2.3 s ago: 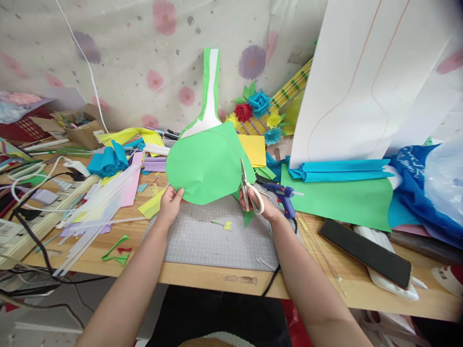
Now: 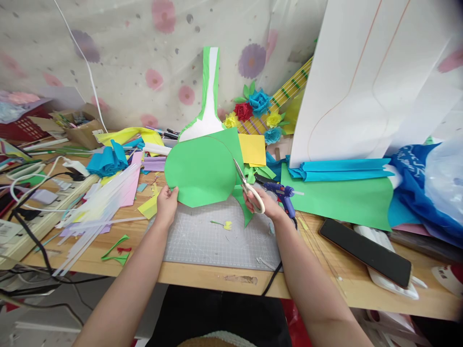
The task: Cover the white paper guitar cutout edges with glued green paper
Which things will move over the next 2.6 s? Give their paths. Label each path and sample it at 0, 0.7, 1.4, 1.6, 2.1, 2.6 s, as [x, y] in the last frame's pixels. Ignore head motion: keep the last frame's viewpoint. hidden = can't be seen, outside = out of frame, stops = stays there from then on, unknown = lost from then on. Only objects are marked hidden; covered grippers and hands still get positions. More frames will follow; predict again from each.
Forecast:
green paper sheet: [203, 170] [208, 175] stops

